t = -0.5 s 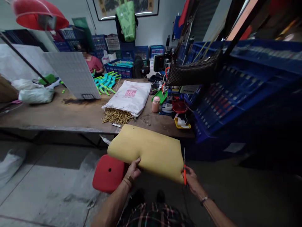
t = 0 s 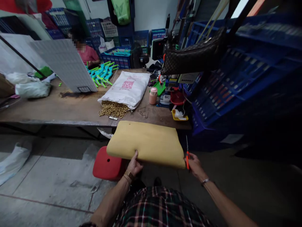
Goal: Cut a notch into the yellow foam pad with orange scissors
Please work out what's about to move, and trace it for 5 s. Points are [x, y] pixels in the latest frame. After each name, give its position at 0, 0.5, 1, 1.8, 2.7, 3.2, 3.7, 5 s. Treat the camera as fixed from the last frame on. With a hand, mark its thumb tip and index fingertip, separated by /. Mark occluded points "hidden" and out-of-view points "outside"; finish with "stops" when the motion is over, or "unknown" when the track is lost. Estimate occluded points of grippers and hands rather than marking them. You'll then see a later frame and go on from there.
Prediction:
orange-handled scissors: [187, 155] [178, 180] [172, 187] [159, 182] [154, 182] [151, 180] [153, 178] [153, 176]
left hand: [138, 151]/[140, 151] [143, 151]/[146, 151] [144, 150]/[146, 150] [144, 147]/[148, 152] [143, 147]/[147, 154] [144, 146]/[150, 154] [144, 147]/[150, 151] [143, 144]/[146, 147]
right hand: [184, 157]/[188, 153] [175, 184]/[174, 178] [172, 193]/[170, 192] [156, 185]/[155, 184] [151, 184]/[149, 186] [148, 181]/[148, 184] [150, 178]/[148, 181] [150, 174]/[147, 187]

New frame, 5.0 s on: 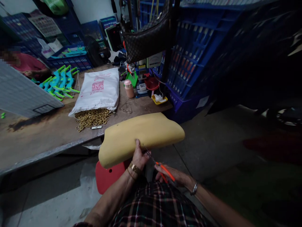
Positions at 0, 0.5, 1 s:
orange-handled scissors: [158, 165] [154, 164] [150, 162]
right hand: [156, 165]/[157, 177] [151, 163]/[149, 171] [145, 163]/[145, 167]

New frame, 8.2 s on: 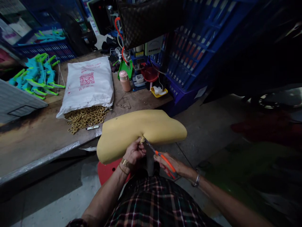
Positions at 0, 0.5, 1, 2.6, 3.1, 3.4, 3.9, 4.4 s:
orange-handled scissors: [158, 154] [163, 158] [160, 157] [149, 149] [151, 151] [152, 152] stops
left hand: [141, 138]/[141, 141] [142, 135]/[143, 138] [142, 133]/[144, 136] [142, 135]/[141, 143] unknown
right hand: [154, 156]/[160, 164] [165, 161]/[162, 171] [159, 158]/[160, 172] [147, 147]/[144, 156] [147, 151]/[146, 159] [148, 153]/[147, 159] [147, 157]/[151, 162] [149, 153]/[148, 158]

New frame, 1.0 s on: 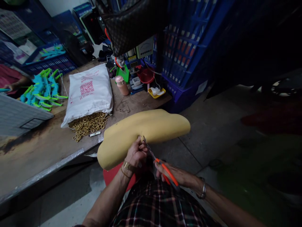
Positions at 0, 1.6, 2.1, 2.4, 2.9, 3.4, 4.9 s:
orange-handled scissors: [158, 161] [147, 153] [149, 155] [151, 155] [152, 158] [153, 156] [154, 156]
left hand: [140, 137]/[142, 140] [140, 139]/[139, 147] unknown
right hand: [156, 162]/[159, 176] [144, 151]/[143, 160] [145, 155]/[145, 163] [146, 157]/[146, 163] [146, 161]/[151, 166] [147, 157]/[148, 162] [151, 158]/[155, 165]

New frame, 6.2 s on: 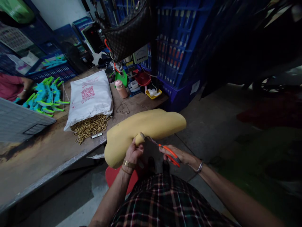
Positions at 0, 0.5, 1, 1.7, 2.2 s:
orange-handled scissors: [160, 146] [157, 152] [153, 149] [155, 149] [152, 149]
right hand: [159, 149]/[165, 157] [156, 155]/[159, 164] [151, 149]/[152, 163] [154, 150]/[156, 165] [150, 147]/[151, 158]

